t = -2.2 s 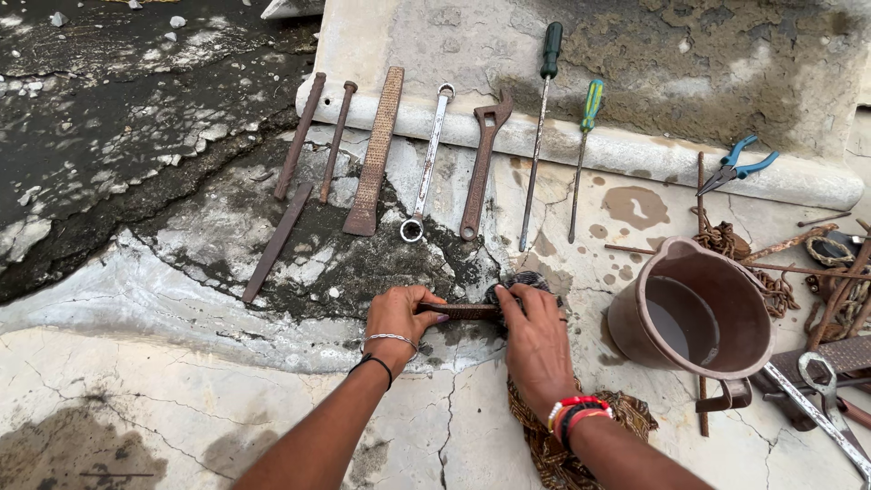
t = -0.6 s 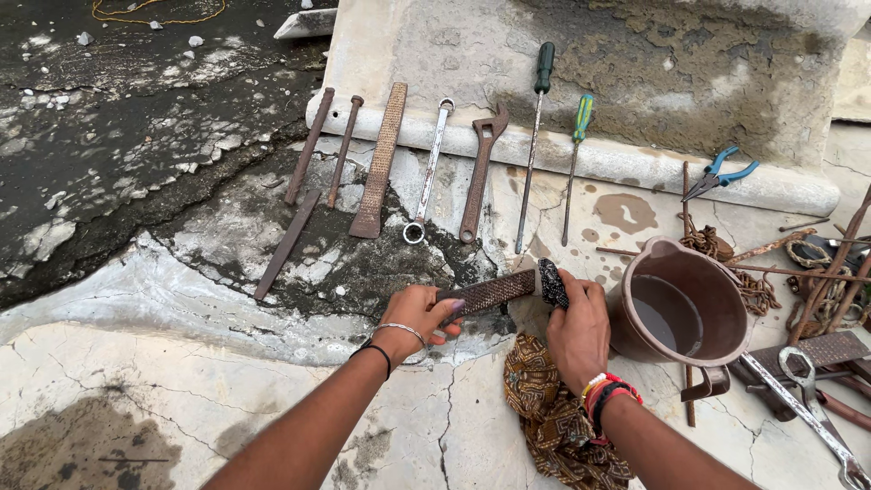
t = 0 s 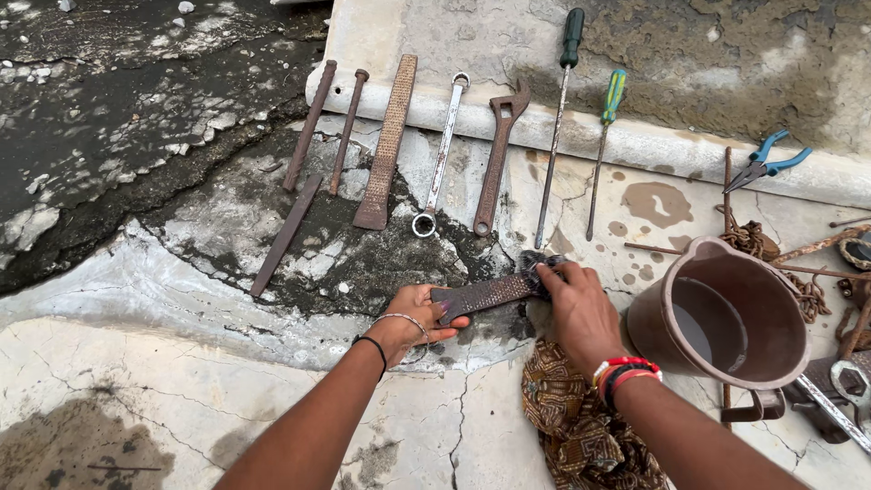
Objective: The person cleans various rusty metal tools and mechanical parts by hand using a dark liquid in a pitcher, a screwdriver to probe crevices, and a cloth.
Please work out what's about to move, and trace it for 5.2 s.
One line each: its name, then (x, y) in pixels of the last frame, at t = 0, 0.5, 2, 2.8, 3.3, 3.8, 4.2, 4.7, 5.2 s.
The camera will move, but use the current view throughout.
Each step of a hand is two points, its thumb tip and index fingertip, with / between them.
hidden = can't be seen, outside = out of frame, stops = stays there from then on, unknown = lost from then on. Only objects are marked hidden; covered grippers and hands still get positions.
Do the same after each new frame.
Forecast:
wide rusty rasp file: (483, 294) (476, 293) (495, 295) (461, 289) (481, 294) (474, 294) (522, 302) (505, 289) (515, 282)
steel wool scrubber: (542, 269) (522, 267) (579, 268) (579, 268) (579, 268) (579, 268) (579, 268) (570, 259) (545, 265)
brown patterned cloth: (578, 425) (578, 425) (569, 393) (498, 315) (519, 314) (495, 317) (479, 295) (534, 346) (534, 346)
left hand: (442, 304)/(452, 297) (441, 304)/(447, 294) (450, 297)/(454, 292) (446, 283)/(458, 294) (440, 282)/(449, 290) (434, 284)/(446, 295) (436, 288)/(441, 301) (457, 266)/(459, 273) (487, 257)/(484, 263)
right hand: (547, 304)/(533, 264) (543, 298)/(516, 258) (557, 317)/(574, 290) (528, 320)/(511, 278) (548, 311)/(533, 271) (517, 311)/(497, 272) (463, 316)/(441, 273) (572, 286)/(567, 277) (556, 278)/(584, 276)

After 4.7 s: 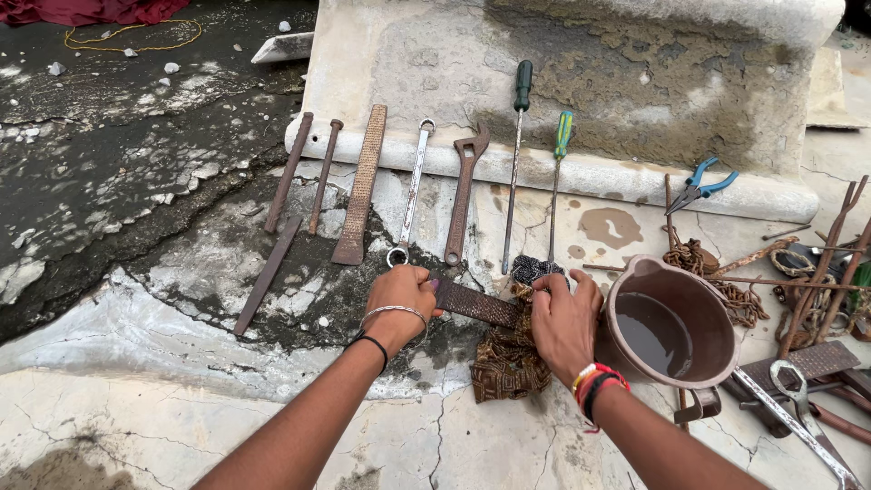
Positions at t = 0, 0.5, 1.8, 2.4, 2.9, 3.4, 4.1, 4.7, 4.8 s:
wide rusty rasp file: (478, 304) (486, 295) (468, 289) (455, 283) (463, 274) (457, 283) (468, 290) (459, 296) (511, 309)
steel wool scrubber: (535, 272) (514, 279) (647, 329) stops
brown patterned cloth: (509, 357) (509, 357) (507, 291) (481, 285) (489, 275) (496, 289) (513, 303) (482, 258) (449, 269)
left hand: (431, 284)/(434, 291) (458, 274)/(456, 280) (445, 267)/(444, 276) (439, 260)/(448, 281) (439, 219)/(464, 257) (389, 226)/(433, 262) (452, 306)/(453, 254) (451, 280)/(457, 291) (439, 290)/(448, 293)
right hand: (539, 297)/(535, 289) (525, 291)/(551, 288) (515, 312)/(528, 276) (493, 318)/(496, 261) (496, 301)/(495, 263) (509, 320)/(506, 272) (526, 343)/(523, 291) (490, 303)/(491, 251) (464, 324)/(454, 272)

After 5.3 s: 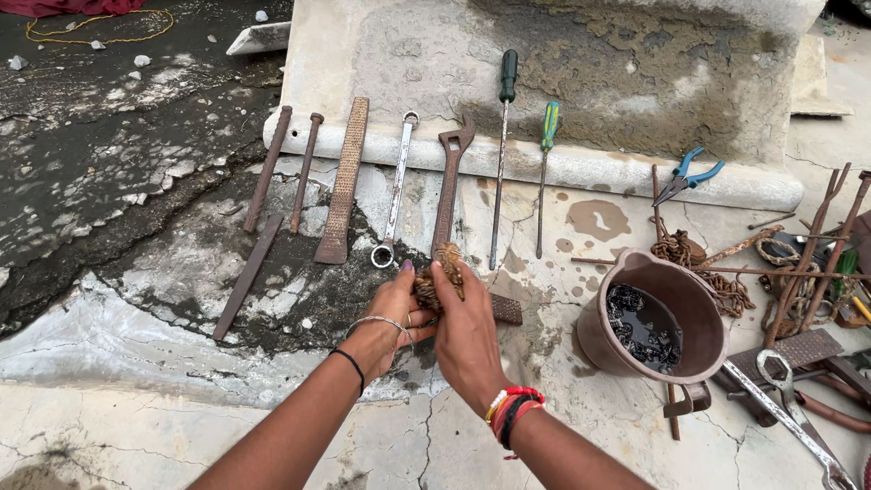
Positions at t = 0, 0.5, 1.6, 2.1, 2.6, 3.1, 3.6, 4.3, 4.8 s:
wide rusty rasp file: (501, 308) (449, 295) (481, 307) (489, 306) (485, 336) hidden hidden (478, 323) (464, 354)
brown patterned cloth: (438, 279) (477, 278) (494, 337) (498, 342) (500, 279) (509, 279) (491, 286) (501, 279) (480, 282)
left hand: (408, 267)/(435, 288) (418, 295)/(428, 291) (460, 289)/(469, 292) (476, 328)/(468, 324) (485, 315)/(487, 312) (482, 310)/(482, 310) (468, 315)/(473, 311) (480, 333)/(475, 308) (472, 320)/(485, 294)
right hand: (454, 314)/(440, 266) (483, 312)/(477, 268) (491, 331)/(484, 322) (505, 334)/(500, 321) (512, 299)/(511, 274) (503, 294)/(512, 268) (503, 292)/(507, 267) (508, 274)/(521, 272) (505, 285)/(496, 282)

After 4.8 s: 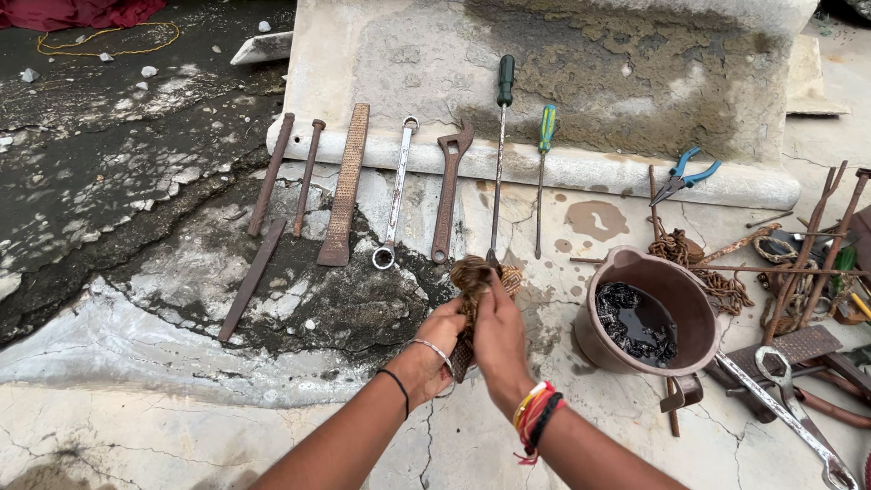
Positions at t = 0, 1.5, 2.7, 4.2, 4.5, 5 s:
wide rusty rasp file: (463, 354) (473, 319) (355, 300) (315, 265) stops
brown patterned cloth: (479, 283) (547, 328) stops
left hand: (469, 320)/(482, 295) (460, 301)/(489, 326) (324, 295)/(325, 293) (285, 276)/(280, 271) stops
right hand: (502, 285)/(493, 282) (502, 282)/(490, 273) (349, 276)/(363, 266) (304, 264)/(317, 247) (309, 268)/(311, 254) (307, 272)/(312, 251)

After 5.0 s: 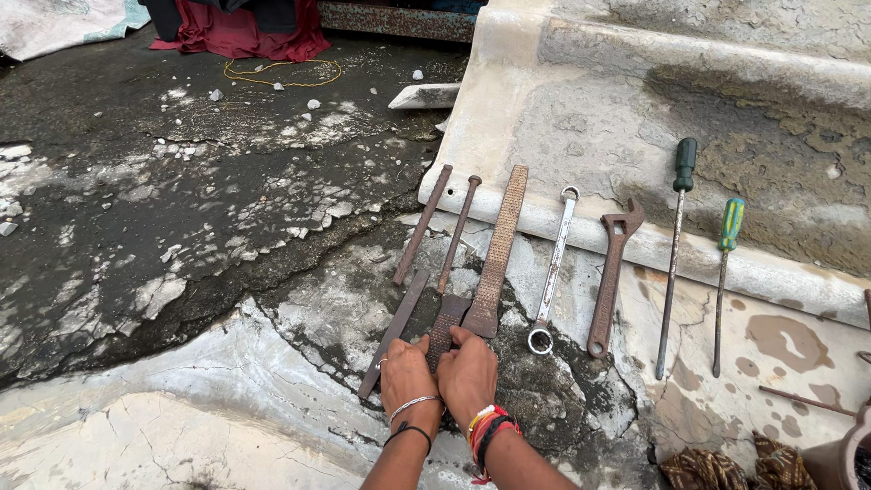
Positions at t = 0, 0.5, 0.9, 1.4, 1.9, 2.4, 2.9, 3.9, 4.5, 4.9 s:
wide rusty rasp file: (444, 333) (443, 335) (440, 338) (441, 333) (431, 373) stops
left hand: (426, 354)/(423, 343) (428, 350)/(424, 344) (426, 354)/(421, 346) (431, 361)/(424, 344) (419, 372)/(392, 314) (534, 404)/(515, 328) outside outside outside outside
right hand: (451, 356)/(456, 330) (450, 356)/(455, 329) (451, 357)/(454, 329) (451, 359)/(455, 326) (457, 364)/(460, 316) (587, 430)/(611, 360) outside outside outside outside

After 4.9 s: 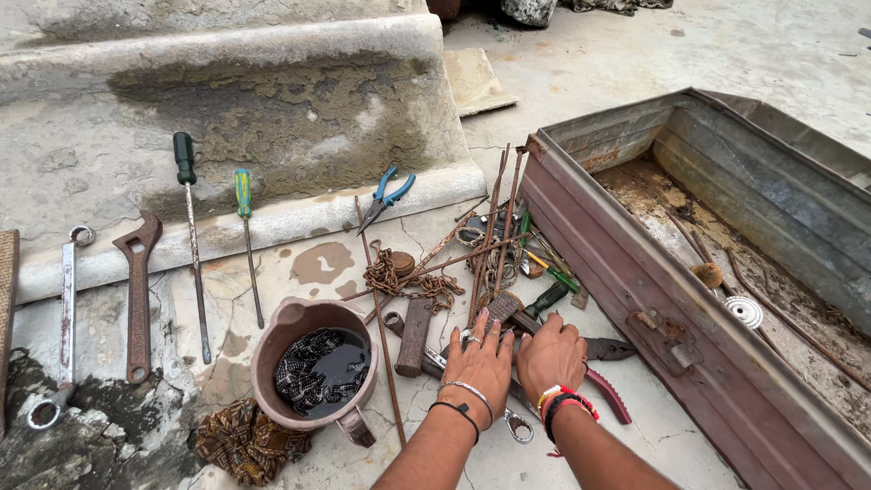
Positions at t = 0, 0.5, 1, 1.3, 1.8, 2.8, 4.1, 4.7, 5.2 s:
steel wool scrubber: (318, 370) (318, 370) (318, 370) (318, 370) (318, 370) (318, 370) hidden (352, 351) (316, 372)
dark narrow metal bar: (525, 323) (526, 320) (528, 325) (548, 350) (554, 369) stops
short dark green-handled screwdriver: (540, 304) (540, 304) (540, 304) (540, 304) (535, 307) (355, 168) (97, 396) (104, 401) (124, 391)
left hand: (495, 376)/(506, 330) (496, 378)/(505, 327) (480, 375)/(492, 318) (480, 368)/(492, 319) (479, 379)/(486, 326) (299, 155)/(318, 152) (54, 320)/(103, 346) (50, 325)/(93, 345) (67, 318)/(117, 337)
right hand: (527, 338)/(552, 319) (526, 336)/(543, 341) (534, 350)/(550, 350) (562, 369)/(583, 379) (502, 327)/(505, 342) (386, 247)/(383, 229) (274, 384)/(290, 369) (358, 381)/(356, 362) (298, 396)/(346, 362)

